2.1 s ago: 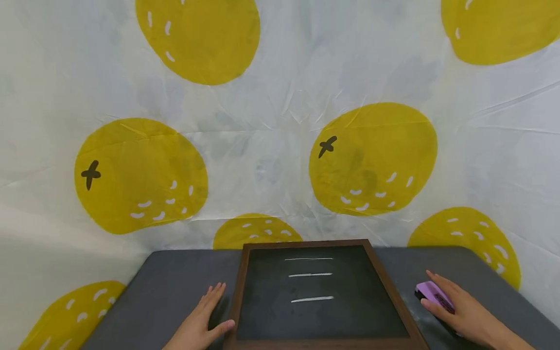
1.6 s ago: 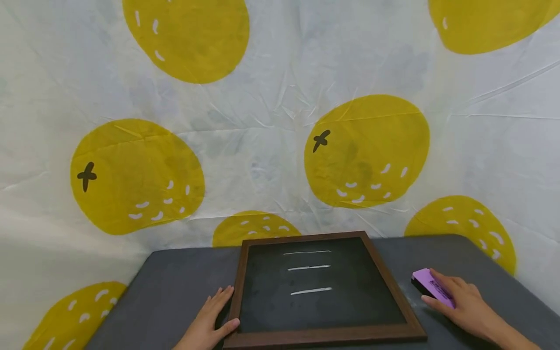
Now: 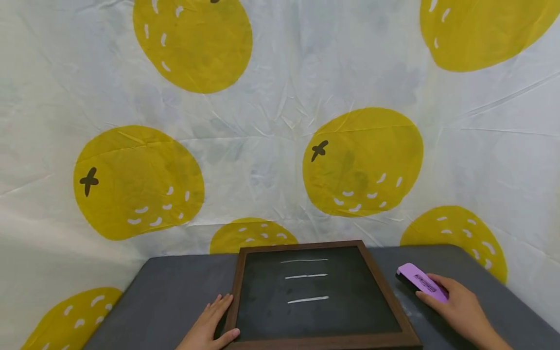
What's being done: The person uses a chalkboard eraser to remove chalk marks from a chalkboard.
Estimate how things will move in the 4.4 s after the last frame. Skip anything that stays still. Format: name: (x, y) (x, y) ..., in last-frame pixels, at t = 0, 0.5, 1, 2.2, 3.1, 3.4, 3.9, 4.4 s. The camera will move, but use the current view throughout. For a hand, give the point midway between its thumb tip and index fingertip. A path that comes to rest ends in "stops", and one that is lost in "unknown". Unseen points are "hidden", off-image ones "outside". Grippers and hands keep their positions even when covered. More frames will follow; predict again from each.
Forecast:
purple chalkboard eraser: (423, 285) (384, 266) (365, 260) (345, 256) (336, 254) (333, 255) (325, 254) (312, 253)
right hand: (429, 286) (391, 270) (372, 265) (352, 258) (344, 259) (340, 258) (332, 257) (320, 257)

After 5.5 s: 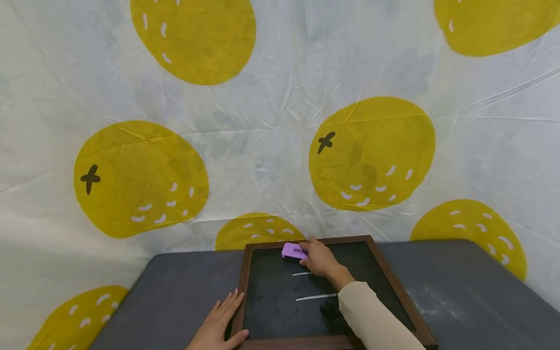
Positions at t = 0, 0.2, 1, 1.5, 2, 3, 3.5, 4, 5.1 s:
purple chalkboard eraser: (297, 252) (296, 252) (301, 253) (316, 251) (345, 247) (325, 248) (312, 250) (300, 253) (320, 251)
right hand: (305, 255) (303, 254) (308, 257) (323, 254) (350, 252) (331, 252) (318, 252) (306, 255) (327, 254)

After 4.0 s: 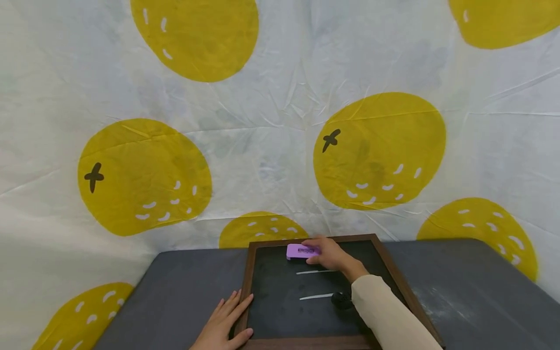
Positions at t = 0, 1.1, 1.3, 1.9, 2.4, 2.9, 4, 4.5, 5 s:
purple chalkboard eraser: (304, 252) (325, 251) (334, 250) (349, 253) (347, 255) (338, 257) (309, 261) (306, 264) (313, 265)
right hand: (310, 254) (332, 253) (341, 254) (358, 259) (355, 264) (346, 267) (317, 271) (314, 271) (321, 269)

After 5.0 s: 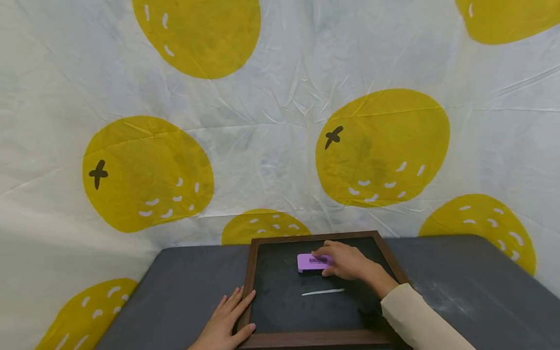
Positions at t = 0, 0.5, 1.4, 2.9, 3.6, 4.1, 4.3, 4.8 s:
purple chalkboard eraser: (315, 262) (336, 256) (333, 254) (306, 265) (335, 260) (353, 263) (356, 265) (352, 274)
right hand: (323, 266) (344, 261) (338, 263) (312, 271) (344, 265) (362, 273) (364, 278) (360, 286)

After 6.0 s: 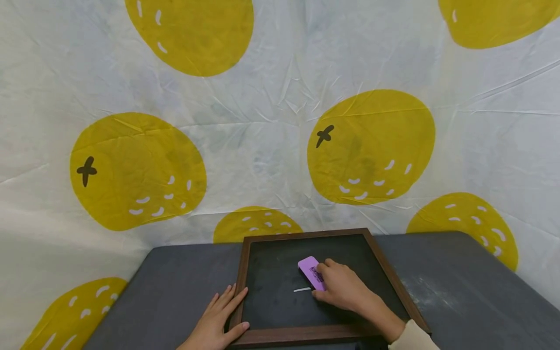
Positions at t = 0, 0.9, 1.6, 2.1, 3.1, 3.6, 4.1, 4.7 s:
purple chalkboard eraser: (313, 274) (296, 279) (313, 279) (333, 270) (320, 275) (291, 283) (291, 298) (310, 289)
right hand: (321, 285) (303, 290) (322, 287) (343, 278) (327, 289) (298, 292) (299, 307) (319, 299)

